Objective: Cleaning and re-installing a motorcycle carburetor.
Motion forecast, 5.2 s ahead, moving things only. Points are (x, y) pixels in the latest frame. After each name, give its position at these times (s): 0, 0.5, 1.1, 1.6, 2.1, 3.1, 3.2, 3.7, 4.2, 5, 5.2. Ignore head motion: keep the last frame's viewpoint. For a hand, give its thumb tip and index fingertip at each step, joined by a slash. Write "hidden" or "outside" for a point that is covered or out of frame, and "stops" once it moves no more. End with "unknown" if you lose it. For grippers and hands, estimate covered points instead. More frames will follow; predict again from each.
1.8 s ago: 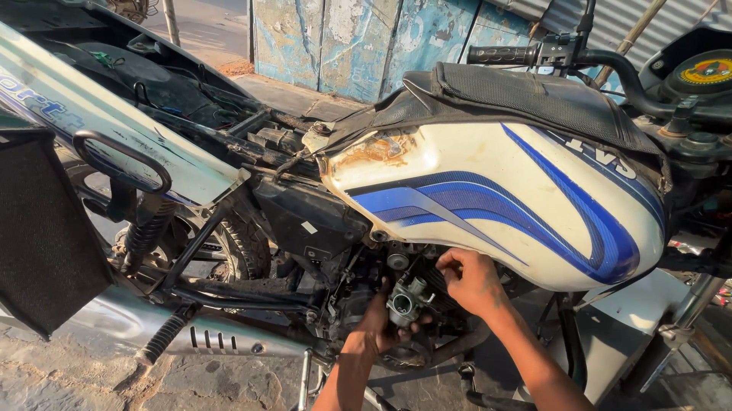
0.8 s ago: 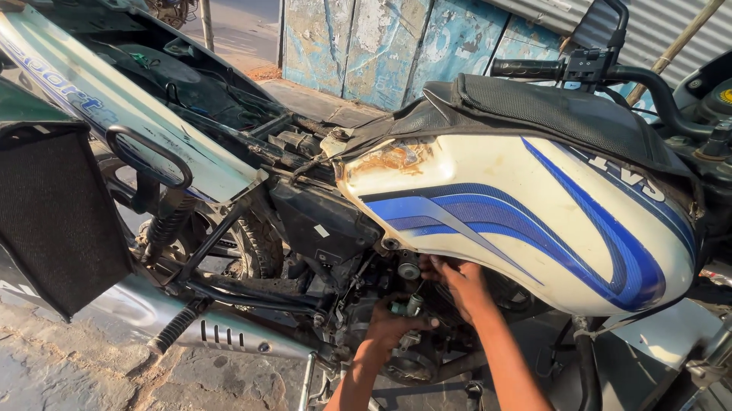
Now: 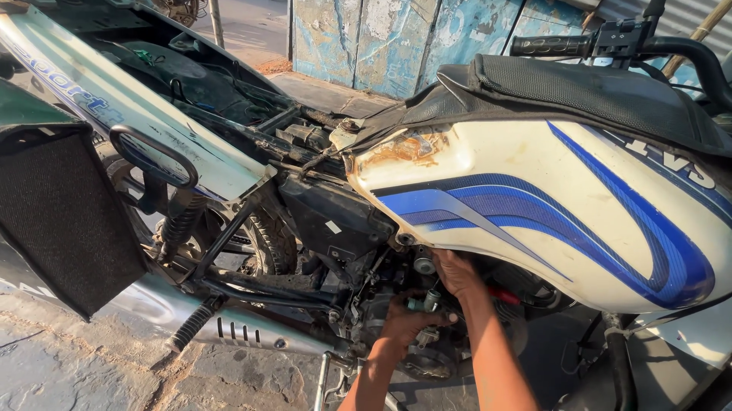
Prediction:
silver carburetor: (429, 308) (428, 301) (424, 301) (431, 298) (429, 300) (428, 294) (430, 297) (423, 295) (423, 281) (413, 285) (418, 300)
throttle cable with cap, spring and slide: hidden hidden (438, 264) (445, 263) (445, 263) (442, 258) (443, 262) (449, 276) (454, 277) (445, 266) (443, 265)
left hand: (451, 320)/(417, 293) (447, 318)/(423, 288) (447, 314)/(421, 285) (456, 325)/(434, 279) (449, 330)/(436, 280) (446, 318)/(435, 276) (447, 325)/(437, 277) (440, 327)/(439, 272) (424, 294)/(427, 260) (430, 304)/(417, 262) (427, 333)/(405, 282)
right hand: (431, 244)/(430, 236) (428, 240)/(429, 233) (439, 273)/(441, 255) (445, 287)/(442, 262) (449, 285)/(443, 261) (442, 276)/(439, 257) (446, 282)/(446, 257) (455, 299)/(457, 278) (448, 300)/(438, 273) (440, 281)/(436, 270) (440, 283)/(438, 272)

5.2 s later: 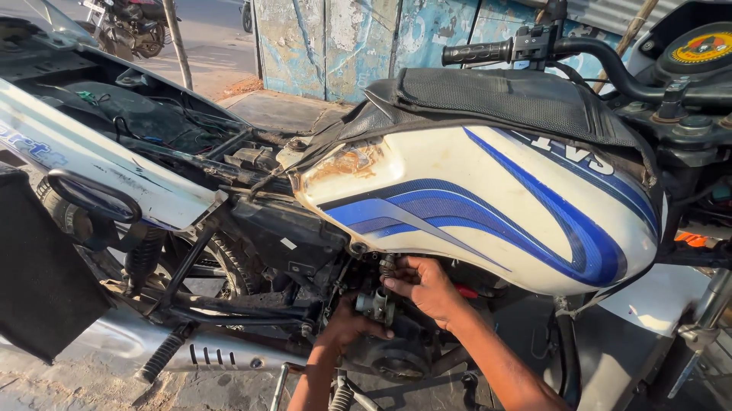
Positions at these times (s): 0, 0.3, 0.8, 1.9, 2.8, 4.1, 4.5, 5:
left hand: (387, 336)/(363, 292) (389, 339)/(365, 295) (391, 344)/(368, 298) (404, 318)/(374, 295) (402, 308)/(390, 290) (405, 301)/(388, 278) (405, 302)/(382, 277) (405, 308)/(384, 287)
right hand: (387, 284)/(385, 274) (385, 274)/(386, 260) (384, 272)/(393, 267) (380, 271)/(393, 274) stops

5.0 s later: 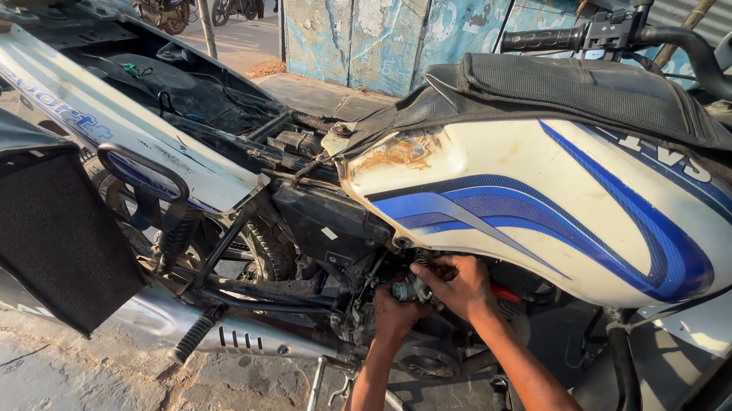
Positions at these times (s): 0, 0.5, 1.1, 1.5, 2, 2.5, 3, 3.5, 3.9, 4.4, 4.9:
silver carburetor: (412, 290) (412, 289) (416, 283) (414, 284) (418, 281) (422, 282) (421, 278) (420, 279) (422, 279) (425, 283) (429, 278)
left hand: (440, 307)/(418, 282) (436, 304)/(414, 277) (440, 301)/(430, 284) (439, 302)/(415, 277) (443, 296)/(426, 275) (448, 300)/(417, 270) (443, 289)/(413, 270) (442, 287)/(405, 266) (437, 289)/(410, 264) (439, 296)/(409, 266) (442, 300)/(407, 263)
right hand: (415, 271)/(430, 271) (417, 271)/(430, 276) (424, 264)/(425, 268) (426, 273)/(427, 267) (440, 247)/(443, 244) (439, 250)/(440, 248) (433, 263)/(440, 246) (434, 264)/(444, 243) (429, 265)/(432, 245) (429, 266)/(444, 246) (436, 259)/(448, 247)

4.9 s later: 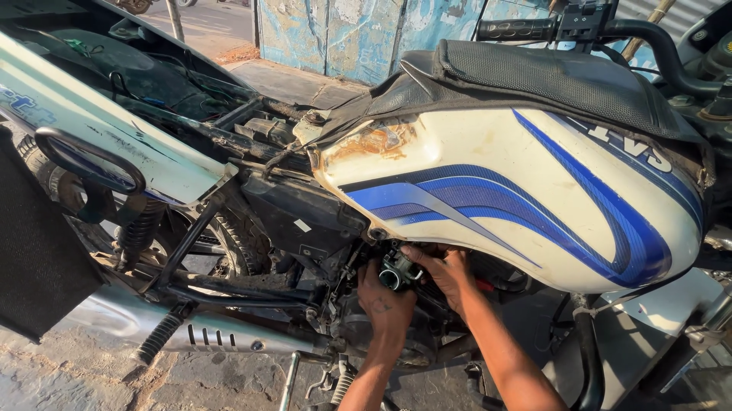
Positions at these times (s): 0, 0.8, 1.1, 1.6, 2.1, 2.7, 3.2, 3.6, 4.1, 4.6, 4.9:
silver carburetor: (398, 272) (397, 276) (393, 278) (393, 271) (397, 280) (403, 280) (401, 285) (406, 288) (400, 284) (399, 282) (395, 280)
left hand: (412, 293)/(376, 259) (421, 282)/(398, 261) (420, 289)/(408, 273) (421, 294)/(385, 264) (424, 299)/(395, 275) (433, 298)/(405, 272) (408, 289)/(377, 269) (425, 291)/(397, 264) (423, 304)/(402, 270) (423, 301)/(399, 263) (420, 300)/(392, 262)
right hand: (404, 252)/(415, 240) (405, 259)/(412, 260) (396, 262)/(420, 252) (398, 250)/(425, 241) (391, 260)/(427, 262) (402, 259)/(428, 253) (414, 259)/(415, 256) (408, 262)/(428, 269) (400, 264)/(415, 256) (401, 254)/(425, 266) (393, 255)/(423, 274)

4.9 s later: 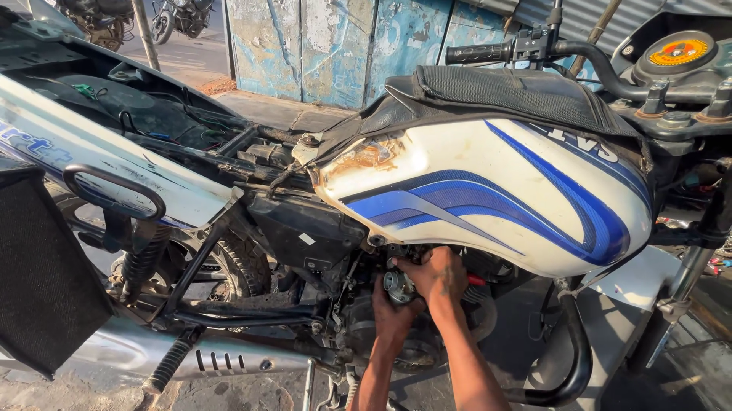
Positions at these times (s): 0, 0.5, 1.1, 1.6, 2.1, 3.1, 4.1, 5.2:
silver carburetor: (398, 285) (400, 285) (399, 287) (394, 281) (395, 283) (395, 280) hidden (414, 291)
white and blue fuel tank: (488, 191) (488, 191) (488, 191) (488, 191) (488, 191) (489, 186) (500, 206) (479, 191)
left hand: (423, 302)/(394, 270) (422, 303)/(404, 276) (425, 305)/(404, 275) (414, 298)/(388, 274) (415, 300)/(395, 273) (412, 301)/(392, 269) (421, 270)/(412, 221) (439, 297)/(422, 273)
right hand: (395, 263)/(423, 278) (402, 266)/(420, 247) (403, 267)/(426, 266) (406, 250)/(407, 227) (414, 250)/(407, 233) (447, 233)/(434, 217) (457, 261)/(415, 214) (472, 253)/(454, 224)

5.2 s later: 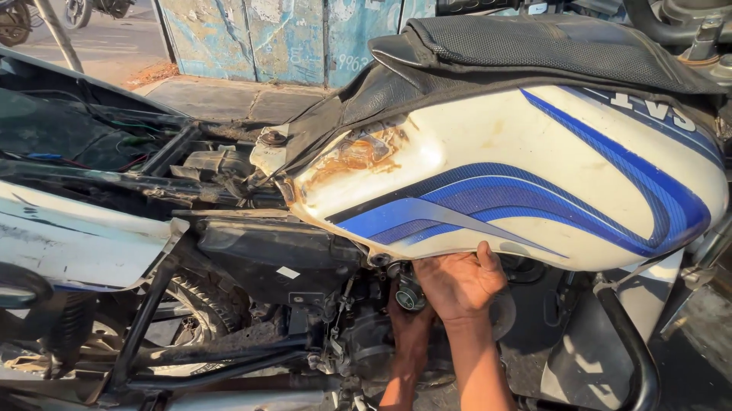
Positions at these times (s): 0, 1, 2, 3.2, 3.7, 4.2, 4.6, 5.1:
silver carburetor: (409, 293) (479, 274) hidden hidden hidden hidden (404, 288) (415, 282)
white and blue fuel tank: (509, 171) (597, 177) (510, 176) (566, 170) (550, 175) stops
left hand: (440, 295)/(413, 268) (401, 217)/(409, 202) (375, 226)/(406, 195) (377, 232)/(391, 212) (370, 235)/(404, 227) (375, 249)/(390, 219) (404, 257)/(430, 240) (456, 298)/(382, 260)
right hand: (487, 247)/(456, 212) (533, 239)/(507, 214) (467, 233)/(455, 216) (474, 237)/(466, 232) (464, 240)/(450, 222) (461, 248)/(448, 223) (428, 260)/(428, 239) (431, 243)/(433, 240)

